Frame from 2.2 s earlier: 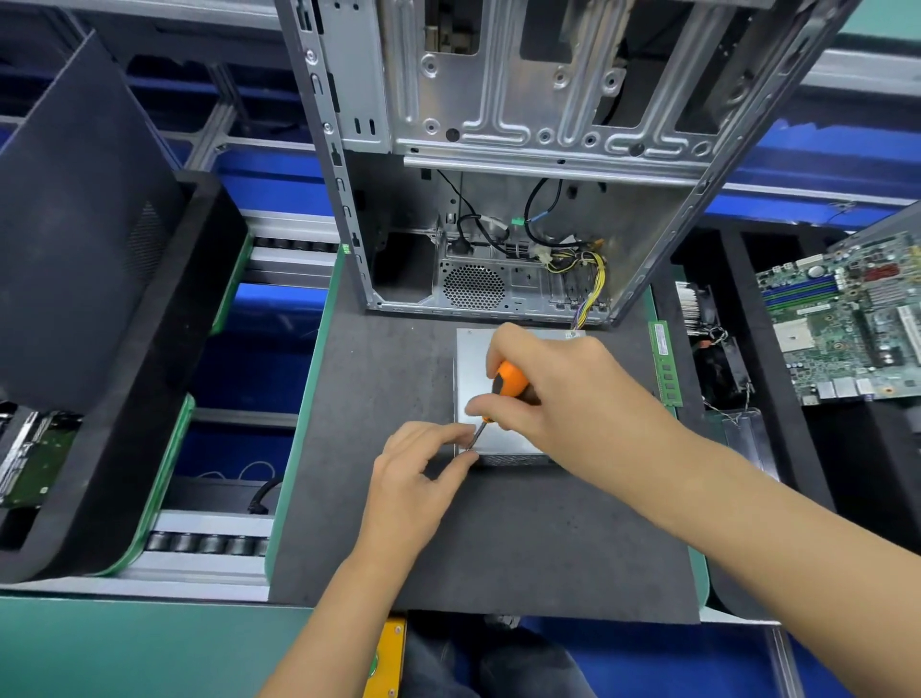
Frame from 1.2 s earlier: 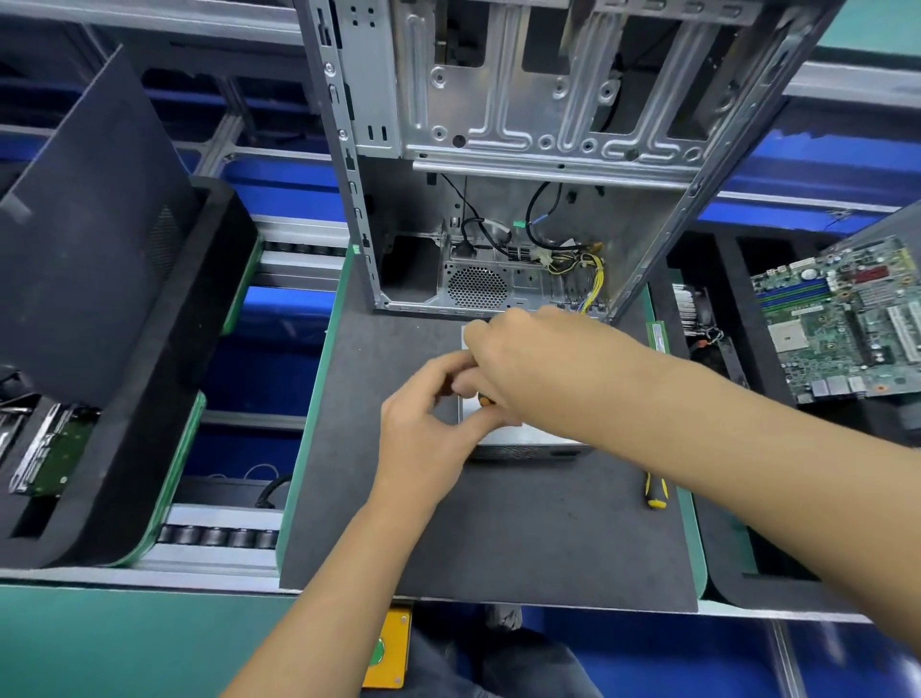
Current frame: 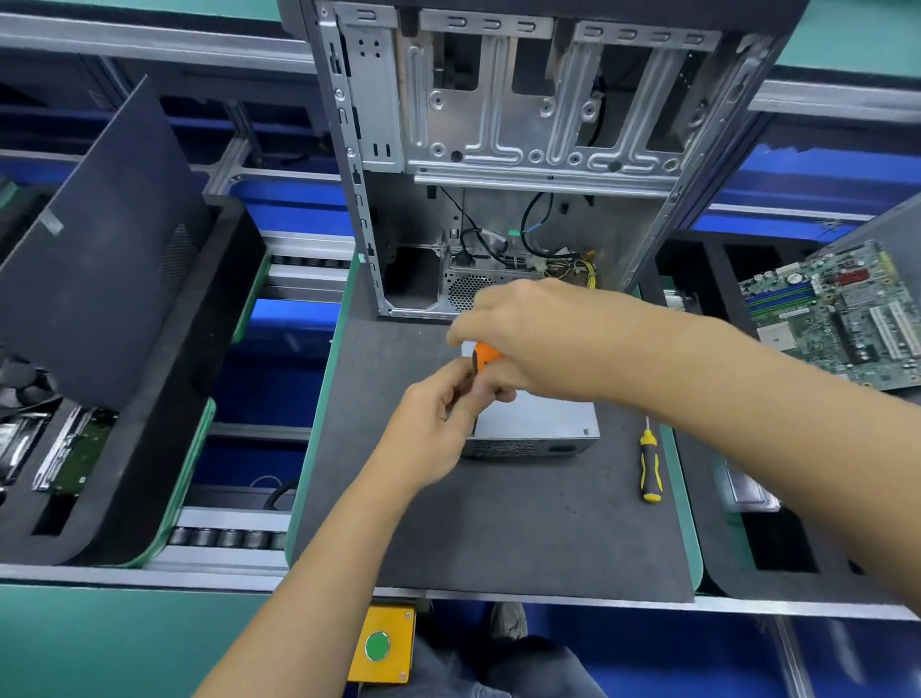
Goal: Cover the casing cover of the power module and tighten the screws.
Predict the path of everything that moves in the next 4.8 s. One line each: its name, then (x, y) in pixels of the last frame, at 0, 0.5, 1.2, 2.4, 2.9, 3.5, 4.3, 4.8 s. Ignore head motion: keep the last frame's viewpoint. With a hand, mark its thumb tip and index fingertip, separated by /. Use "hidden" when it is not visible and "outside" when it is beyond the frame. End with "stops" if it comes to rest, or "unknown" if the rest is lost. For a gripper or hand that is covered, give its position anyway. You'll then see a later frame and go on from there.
orange-handled screwdriver: (485, 357) (484, 362) (470, 364) (594, 318) (690, 353) (685, 360) (679, 368) (644, 376)
left hand: (488, 385)/(510, 386) (502, 398)/(495, 395) (503, 418)/(492, 394) (465, 413)/(476, 390) (580, 424)/(584, 425) (579, 423)/(588, 435) (586, 426)/(588, 431) (583, 426)/(583, 437)
right hand: (485, 371)/(484, 356) (464, 354)/(493, 350) (475, 347)/(497, 350) (585, 310)/(589, 286) (680, 341)/(700, 321) (676, 346)/(695, 330) (661, 367)/(681, 350) (628, 371)/(630, 361)

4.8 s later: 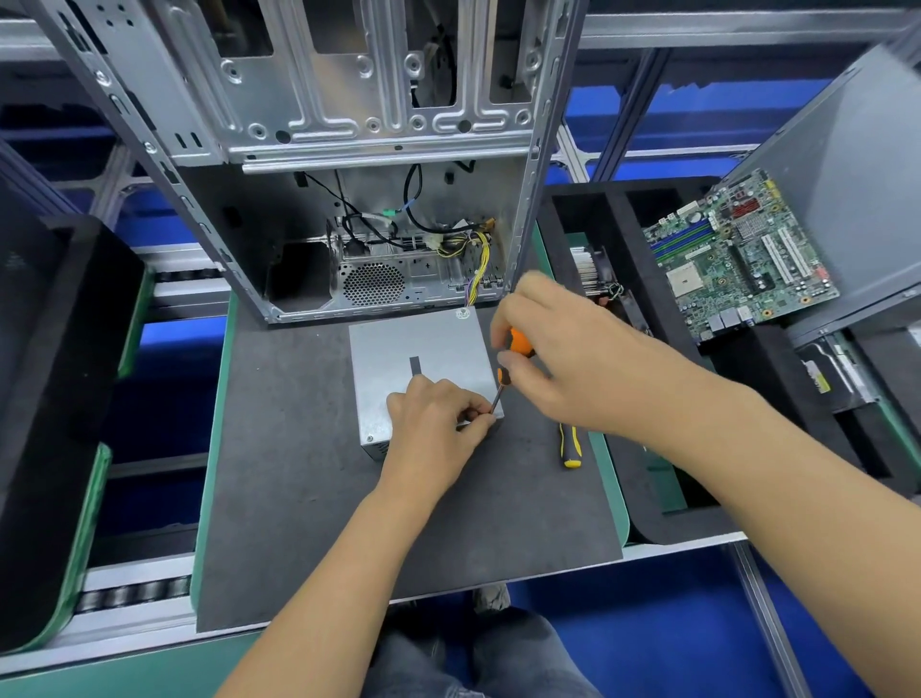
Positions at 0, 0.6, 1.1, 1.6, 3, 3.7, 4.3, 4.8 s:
orange-handled screwdriver: (514, 353) (498, 387) (506, 377) (492, 401) (496, 392) (561, 359) (556, 386) (511, 389)
left hand: (487, 407)/(488, 419) (488, 412)/(487, 415) (484, 413)/(487, 420) (488, 412)/(484, 411) (488, 415)/(485, 402) (488, 423)/(487, 413) (463, 428)/(487, 413) (460, 423)/(461, 411)
right hand: (495, 350)/(498, 338) (497, 371)/(495, 357) (500, 374)/(502, 346) (483, 372)/(503, 355) (489, 368)/(490, 355) (553, 338)/(578, 348) (557, 399)/(547, 388) (505, 428)/(514, 378)

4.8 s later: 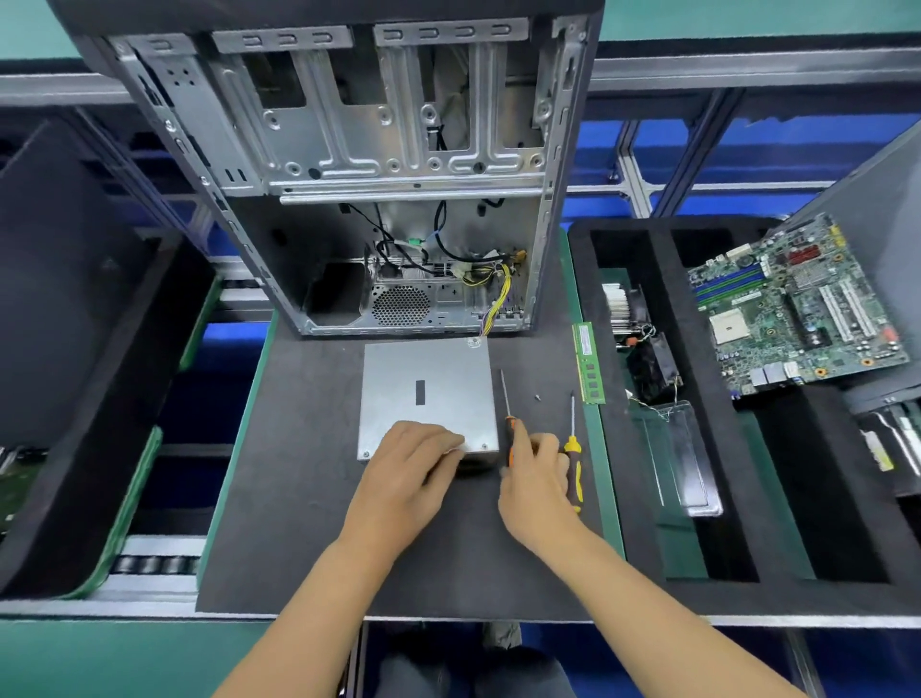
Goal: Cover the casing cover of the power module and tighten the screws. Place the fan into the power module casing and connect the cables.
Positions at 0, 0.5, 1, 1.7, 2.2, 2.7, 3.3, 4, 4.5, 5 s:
orange-handled screwdriver: (511, 423) (504, 454) (504, 454) (504, 454) (504, 454) (464, 459) (440, 492) (629, 477) (840, 465) (836, 446)
yellow and black screwdriver: (574, 458) (574, 458) (574, 458) (574, 458) (574, 458) (481, 465) (458, 491) (635, 491) (838, 488) (839, 463)
left hand: (453, 451)/(455, 440) (427, 457)/(437, 435) (280, 506)/(281, 497) outside/(275, 560) (284, 690)/(303, 571) (361, 523)/(367, 507) (452, 474)/(470, 472) (634, 490)/(637, 488) (834, 485)/(843, 486) (851, 463)/(833, 462)
right hand: (506, 461)/(521, 411) (508, 471)/(520, 414) (476, 497)/(510, 456) (437, 531)/(464, 494) (479, 469)/(552, 441) (456, 471)/(465, 471) (455, 504)/(460, 449) (706, 479)/(699, 462) outside outside

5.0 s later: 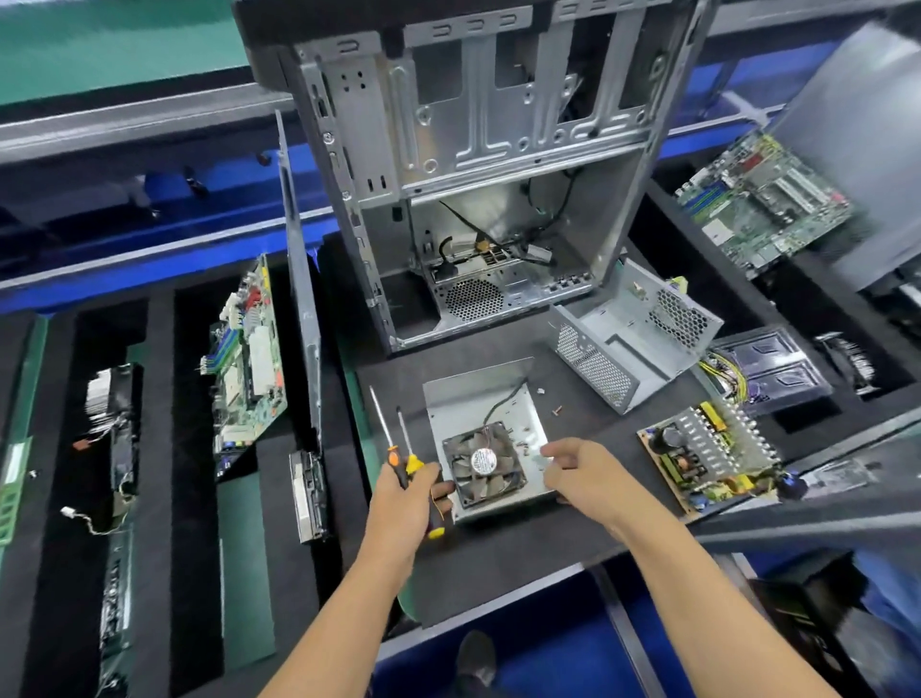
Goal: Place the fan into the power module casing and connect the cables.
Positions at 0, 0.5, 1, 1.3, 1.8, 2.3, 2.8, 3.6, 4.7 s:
orange-handled screwdriver: (394, 461) (356, 462) (358, 460) (364, 457) (356, 484) (353, 445) (350, 434) (445, 473) (445, 354)
yellow and black screwdriver: (417, 471) (374, 470) (374, 469) (381, 466) (377, 487) (375, 448) (369, 434) (449, 473) (455, 356)
metal casing half with fan: (486, 443) (459, 454) (459, 454) (457, 454) (458, 451) (455, 412) (435, 392) (423, 387) (433, 381)
left hand: (433, 465)/(427, 466) (395, 474)/(386, 476) (397, 475)/(386, 479) (402, 474)/(389, 479) (401, 495)/(394, 497) (397, 459)/(387, 460) (392, 448)/(382, 453) (473, 488)/(461, 484) (463, 367)/(448, 375)
right hand: (543, 474)/(534, 455) (545, 409)/(566, 395) (553, 395)/(547, 389) (543, 390)/(540, 390) (515, 454)/(506, 452) (493, 390)/(490, 383) (473, 349)/(474, 325) (543, 412)/(536, 402) (509, 394)/(506, 386)

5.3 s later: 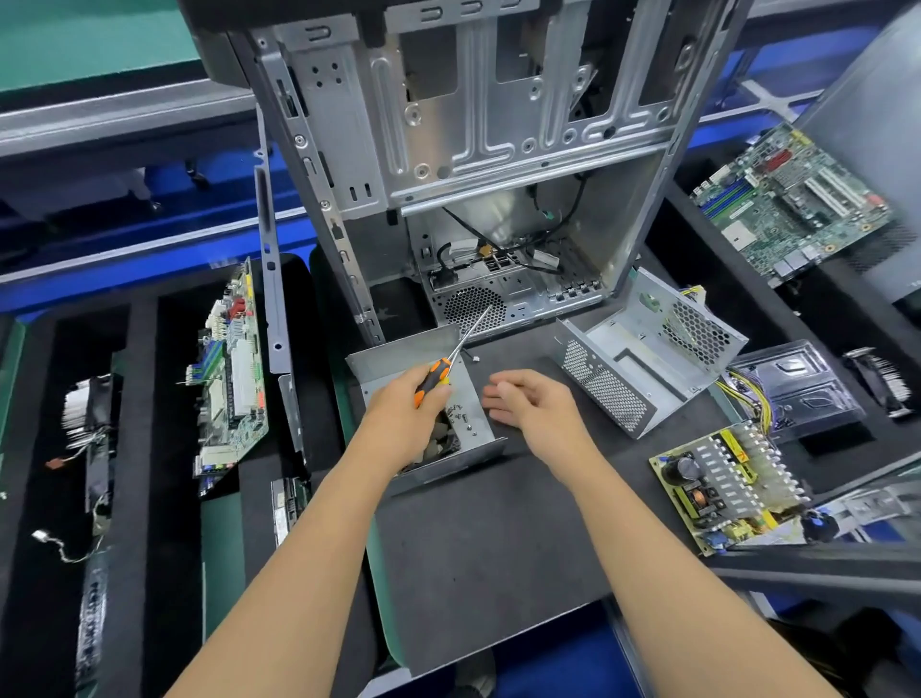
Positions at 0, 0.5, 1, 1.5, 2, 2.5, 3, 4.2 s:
orange-handled screwdriver: (433, 377) (505, 386) (479, 393) stops
yellow and black screwdriver: (445, 376) (523, 405) (527, 417) stops
metal casing half with fan: (432, 407) (414, 391) stops
perforated metal casing half: (649, 354) (649, 354) (662, 351) (594, 340) (614, 356) (614, 356) (606, 356) (448, 554)
left hand: (443, 383)/(446, 396) (523, 407)/(500, 350) (496, 444)/(490, 442) (491, 447)/(487, 448) (479, 449)/(479, 451) (481, 443)/(485, 452) (418, 418)/(437, 421) (381, 504)/(380, 490)
right hand: (502, 388)/(489, 385) (518, 357)/(504, 383) (552, 380)/(560, 360) (565, 394)/(572, 388) (627, 389)/(673, 371) (573, 393)/(608, 374) (621, 458)/(637, 476) (667, 481)/(760, 430)

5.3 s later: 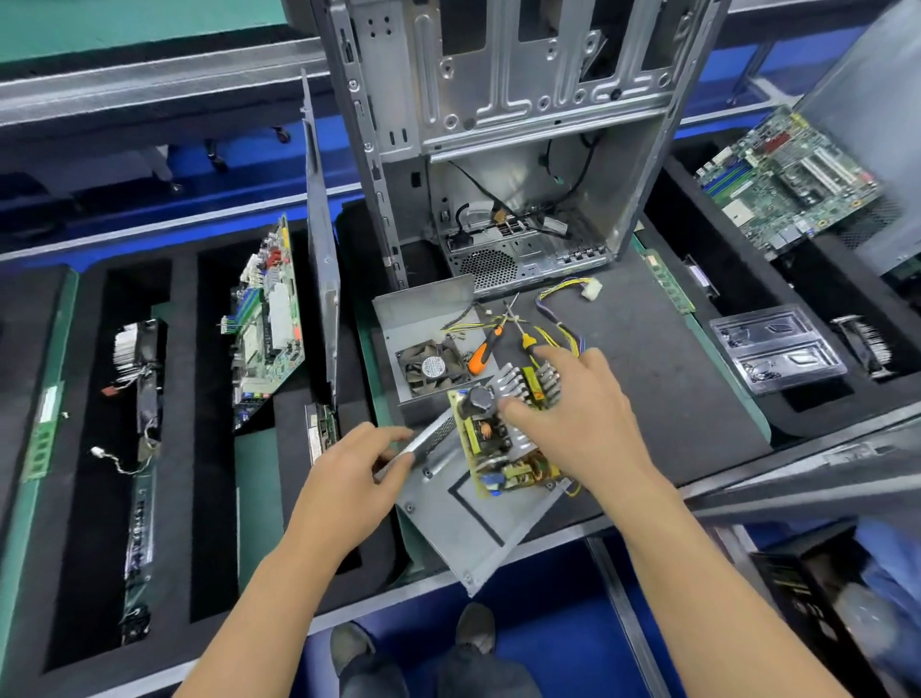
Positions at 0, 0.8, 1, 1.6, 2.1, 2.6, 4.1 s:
perforated metal casing half: (472, 501) (481, 528) (489, 526) (490, 520) (426, 480) (407, 510) (477, 521)
power supply circuit board with wires: (511, 429) (496, 413) (499, 400) (508, 373) (485, 446) (408, 494) (499, 478)
left hand: (406, 456)/(414, 434) (436, 469)/(435, 403) (425, 476)/(427, 439) (430, 557)/(409, 529) (480, 571)/(428, 553) (442, 556)/(339, 439) (475, 498)/(476, 416)
right hand: (501, 393)/(533, 342) (501, 363)/(522, 356) (507, 352)/(526, 354) (524, 321)/(540, 324) (485, 387)/(509, 361) (395, 454)/(425, 388) (550, 381)/(563, 399)

